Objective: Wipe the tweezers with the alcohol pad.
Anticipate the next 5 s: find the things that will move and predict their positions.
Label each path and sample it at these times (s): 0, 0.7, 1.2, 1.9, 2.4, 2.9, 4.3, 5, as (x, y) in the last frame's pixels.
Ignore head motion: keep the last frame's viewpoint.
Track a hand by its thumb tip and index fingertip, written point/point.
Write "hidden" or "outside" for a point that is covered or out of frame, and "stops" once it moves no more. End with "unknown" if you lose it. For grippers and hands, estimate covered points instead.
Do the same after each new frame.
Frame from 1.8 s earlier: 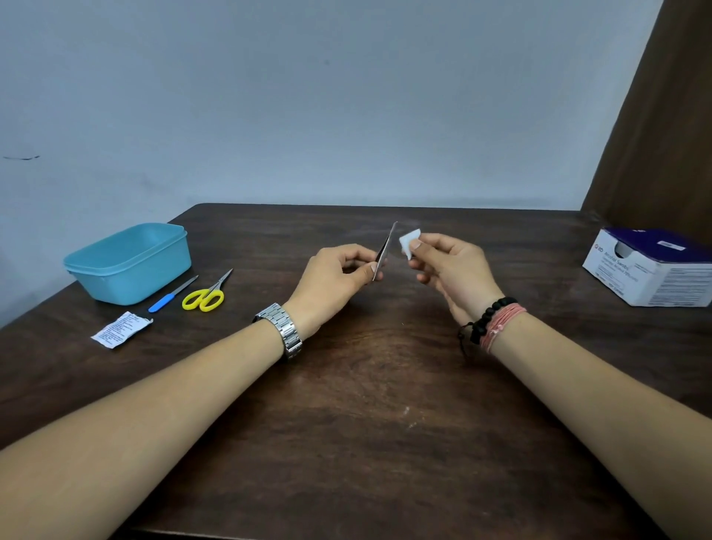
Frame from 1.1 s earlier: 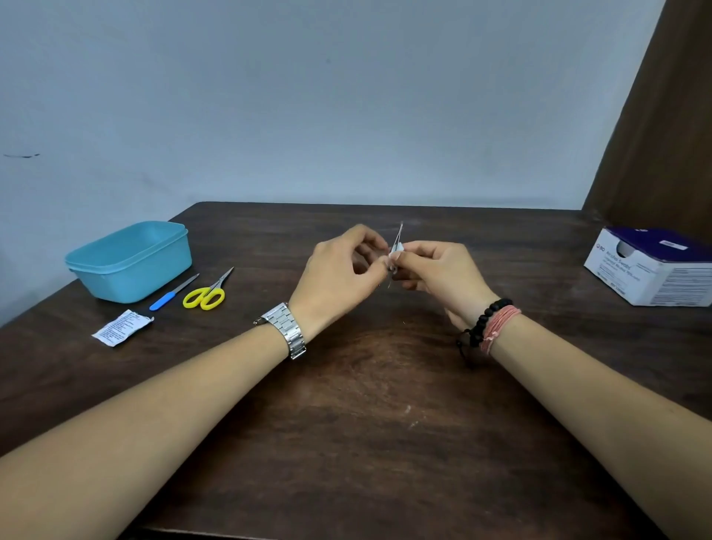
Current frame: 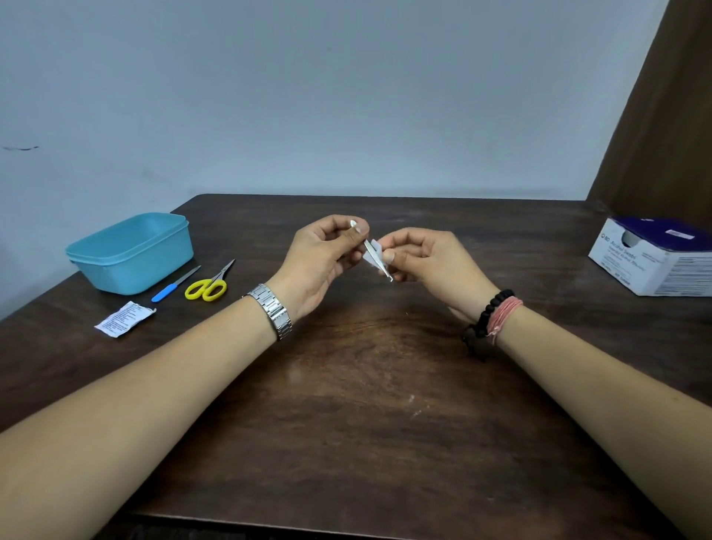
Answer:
metal tweezers: (372, 251) (375, 251) (382, 232) (388, 233) (395, 239) (395, 238) (391, 235) (395, 240)
white alcohol pad: (375, 256) (382, 263) (394, 233) (401, 229) (405, 231) (395, 244) (395, 237) (405, 231)
left hand: (364, 230)/(366, 228) (368, 232)/(369, 231) (365, 224)/(360, 234) (375, 227)/(373, 246) (384, 241)/(390, 258) (380, 238)/(386, 256) (380, 234)/(386, 258) (383, 240)/(390, 259)
right hand: (384, 255)/(376, 250) (388, 260)/(378, 256) (394, 250)/(388, 225) (400, 235)/(400, 218) (401, 239)/(408, 217) (391, 250)/(396, 227) (387, 249)/(386, 228) (403, 238)/(406, 223)

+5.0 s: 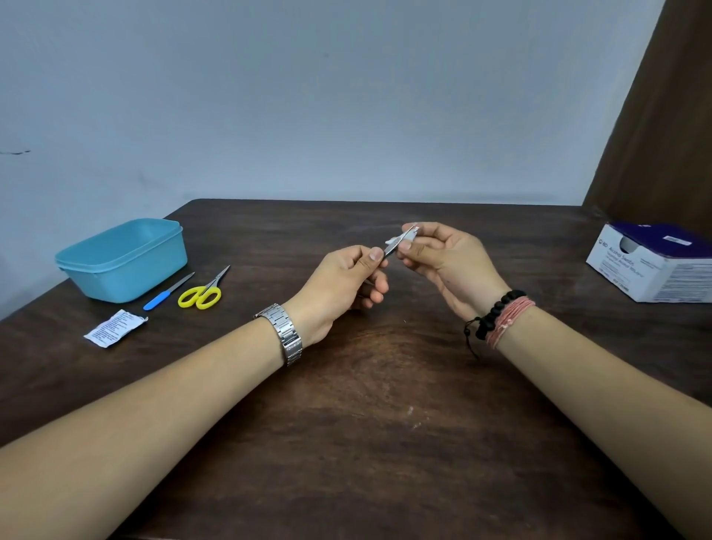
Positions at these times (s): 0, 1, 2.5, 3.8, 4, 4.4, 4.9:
metal tweezers: (393, 246) (393, 246) (379, 255) (383, 255) (384, 264) (392, 271) (376, 263)
white alcohol pad: (403, 237) (406, 235) (398, 260) (390, 245) (387, 251) (390, 266) (390, 281)
left hand: (380, 246)/(387, 266) (379, 251)/(382, 251) (370, 240)/(376, 249) (382, 252)/(386, 243) (373, 246)/(382, 246) (372, 248)/(375, 242) (366, 244)/(368, 237)
right hand: (401, 244)/(403, 229) (406, 241)/(405, 230) (396, 262)/(399, 261) (390, 255)/(394, 253) (389, 257)/(394, 256) (387, 260)/(384, 250) (383, 274)/(374, 251)

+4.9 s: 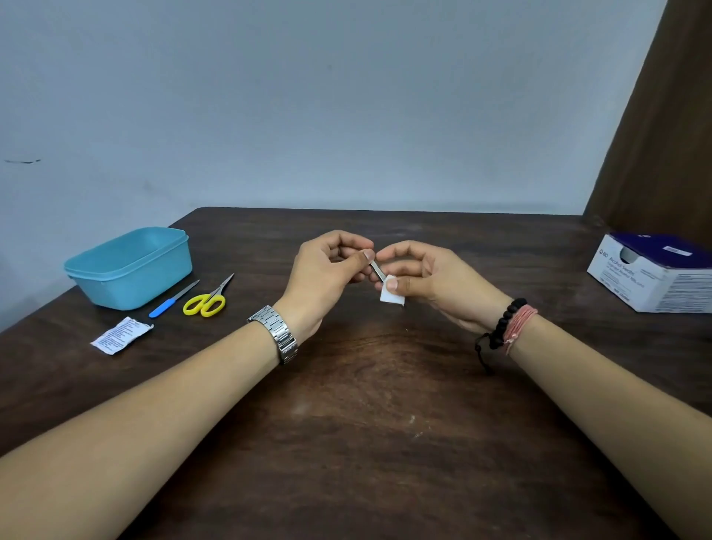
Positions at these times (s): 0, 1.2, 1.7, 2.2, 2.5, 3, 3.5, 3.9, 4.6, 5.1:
metal tweezers: (378, 273) (379, 276) (386, 278) (396, 286) (385, 278) (392, 285) (378, 277) (378, 276) (402, 259) (404, 272)
white alcohol pad: (392, 291) (393, 302) (392, 287) (390, 272) (392, 291) (385, 282) (390, 299) (388, 299) (398, 256) (408, 251)
left hand: (369, 254)/(370, 247) (367, 255)/(369, 246) (370, 253)/(375, 246) (377, 255)/(381, 252) (371, 252)/(376, 246) (378, 251)/(374, 257) (371, 247)/(365, 254) (372, 245)/(365, 253) (399, 271)/(395, 262) (403, 291)/(395, 293)
right hand: (385, 283)/(377, 261) (387, 297)/(370, 274) (389, 281)/(375, 270) (388, 270)/(379, 277) (388, 283)/(374, 271) (383, 277)/(374, 281) (381, 289)/(365, 275) (382, 291)/(365, 278) (398, 250)/(387, 253) (410, 241)/(403, 243)

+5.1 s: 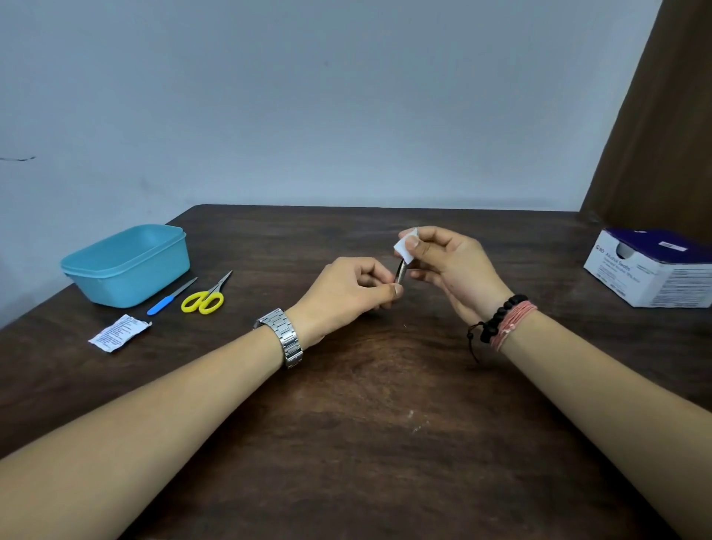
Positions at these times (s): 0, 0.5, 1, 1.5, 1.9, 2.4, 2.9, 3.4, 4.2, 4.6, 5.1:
metal tweezers: (402, 268) (404, 265) (400, 263) (399, 264) (402, 263) (395, 253) (396, 250) (399, 253) (392, 251) (395, 253) (378, 272)
white alcohol pad: (406, 247) (414, 237) (412, 240) (407, 238) (412, 233) (391, 258) (394, 252) (397, 248) (394, 253) (392, 254) (377, 269)
left hand: (401, 287)/(393, 289) (398, 287)/(393, 291) (394, 284)/(391, 288) (394, 285)/(389, 291) (395, 287)/(389, 292) (387, 281)/(386, 286) (388, 280)/(388, 284) (391, 279)/(391, 283) (381, 272)/(398, 281) (383, 273)/(398, 282) (381, 247)/(386, 245)
right hand: (408, 238)/(401, 240) (417, 230)/(403, 238) (419, 253)/(403, 241) (407, 239)/(401, 242) (410, 234)/(407, 237) (392, 258)/(385, 256) (394, 253)/(389, 250) (398, 248)/(393, 246) (394, 255)/(390, 253) (391, 254)/(383, 254) (373, 273)/(373, 275)

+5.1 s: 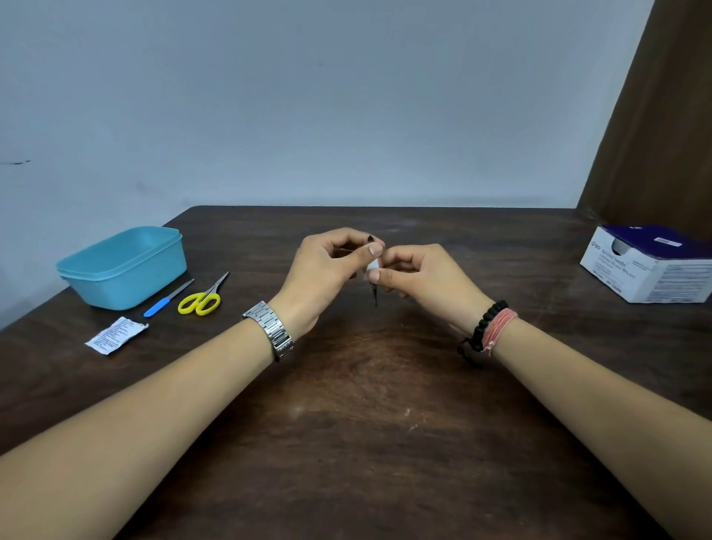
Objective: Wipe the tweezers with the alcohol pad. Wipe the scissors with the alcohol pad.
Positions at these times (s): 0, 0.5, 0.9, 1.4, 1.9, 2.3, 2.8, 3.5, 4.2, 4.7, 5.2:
metal tweezers: (374, 271) (361, 249) (326, 233) (138, 214) (136, 237) hidden hidden hidden hidden hidden hidden
white alcohol pad: (373, 267) (377, 266) (380, 270) (367, 281) (360, 296) (360, 295) (360, 290) (406, 243) (395, 240) (403, 239) (404, 240)
yellow-handled scissors: (205, 296) (205, 296) (205, 296) (205, 296) (205, 296) (205, 296) (220, 289) (377, 260) (377, 265) (384, 269) (385, 270)
left hand: (376, 245)/(382, 243) (349, 223)/(359, 222) (316, 207)/(323, 201) (144, 192)/(145, 185) (146, 246)/(148, 247) (189, 230)/(183, 231) (222, 287)/(214, 283) (372, 252)/(378, 257) (371, 257)/(375, 263) (379, 265)/(383, 267) (380, 267)/(384, 270)
right hand: (369, 272)/(369, 273) (377, 270)/(371, 255) (373, 269)/(379, 273) (365, 278)/(361, 281) (360, 292)/(354, 296) (359, 290)/(353, 294) (361, 282)/(355, 287) (411, 250)/(411, 245) (404, 253)/(391, 239) (401, 241)/(395, 240) (401, 241)/(396, 241)

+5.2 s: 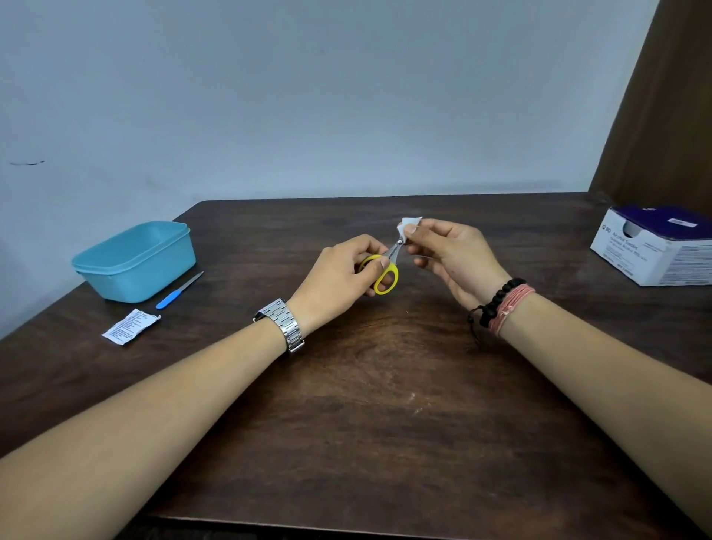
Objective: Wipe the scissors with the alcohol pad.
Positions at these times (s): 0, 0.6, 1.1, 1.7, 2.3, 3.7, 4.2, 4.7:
white alcohol pad: (408, 228) (408, 230) (416, 229) (387, 251) (386, 256) (385, 251) (374, 268) (373, 279)
yellow-handled scissors: (389, 258) (388, 259) (380, 253) (383, 251) (384, 256) (375, 262) (369, 270) (362, 270)
left hand: (384, 255)/(389, 258) (383, 259)/(387, 263) (374, 261)/(378, 258) (384, 263)/(377, 256) (375, 242)/(379, 247) (370, 247)/(383, 246) (369, 253)/(373, 258) (361, 251)/(368, 259)
right hand: (406, 229)/(400, 229) (405, 232)/(399, 231) (418, 229)/(415, 228) (388, 251)/(385, 251) (384, 259)/(383, 266) (385, 254)/(390, 251) (380, 268)/(379, 266) (380, 277)/(372, 277)

